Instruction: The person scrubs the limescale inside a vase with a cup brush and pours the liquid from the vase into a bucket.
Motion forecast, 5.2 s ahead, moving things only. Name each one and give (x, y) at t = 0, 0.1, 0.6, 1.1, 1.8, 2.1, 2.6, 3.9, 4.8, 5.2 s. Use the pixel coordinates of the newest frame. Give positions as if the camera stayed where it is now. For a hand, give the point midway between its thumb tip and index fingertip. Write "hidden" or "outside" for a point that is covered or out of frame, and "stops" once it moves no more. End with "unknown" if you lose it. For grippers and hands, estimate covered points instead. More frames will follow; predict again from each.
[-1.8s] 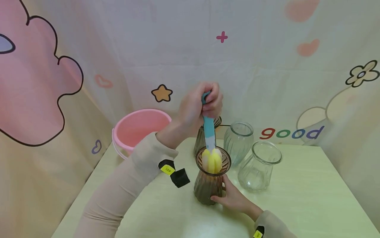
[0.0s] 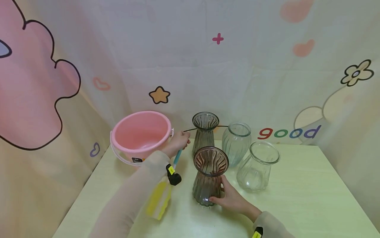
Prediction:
cup brush with blue handle and yellow sponge: (170, 175) (171, 177) (173, 181) (174, 187) stops
pink-brown and gray ribbed glass vase: (209, 178) (209, 179) (209, 179) (209, 179) (209, 179) (209, 179) (209, 179) (197, 159) (166, 107) (175, 101)
left hand: (191, 134) (191, 136) (191, 145) (187, 152) (189, 153) (191, 152) (187, 157) (118, 140) (120, 136) (120, 136)
right hand: (211, 180) (211, 180) (211, 180) (211, 180) (211, 179) (211, 179) (209, 175) (201, 159) (179, 112) (178, 103)

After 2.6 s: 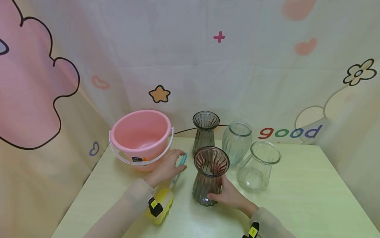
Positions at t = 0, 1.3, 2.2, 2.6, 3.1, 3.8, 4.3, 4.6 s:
pink-brown and gray ribbed glass vase: (210, 178) (197, 159) (166, 106) (175, 100) (177, 100) (177, 102) (162, 99) (160, 120)
left hand: (187, 157) (118, 139) (119, 135) (119, 135) (120, 135) (119, 135) (141, 122) (162, 126)
right hand: (210, 174) (201, 159) (179, 112) (178, 103) (179, 102) (179, 102) (174, 104) (169, 124)

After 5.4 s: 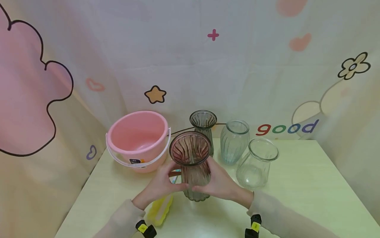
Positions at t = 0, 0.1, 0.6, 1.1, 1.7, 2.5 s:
pink-brown and gray ribbed glass vase: (194, 167) (199, 173) (238, 191) (292, 192) (301, 161) (287, 144)
left hand: (189, 168) (195, 172) (226, 185) (217, 188) (211, 185) (208, 182)
right hand: (195, 168) (201, 171) (234, 188) (284, 189) (294, 160) (282, 144)

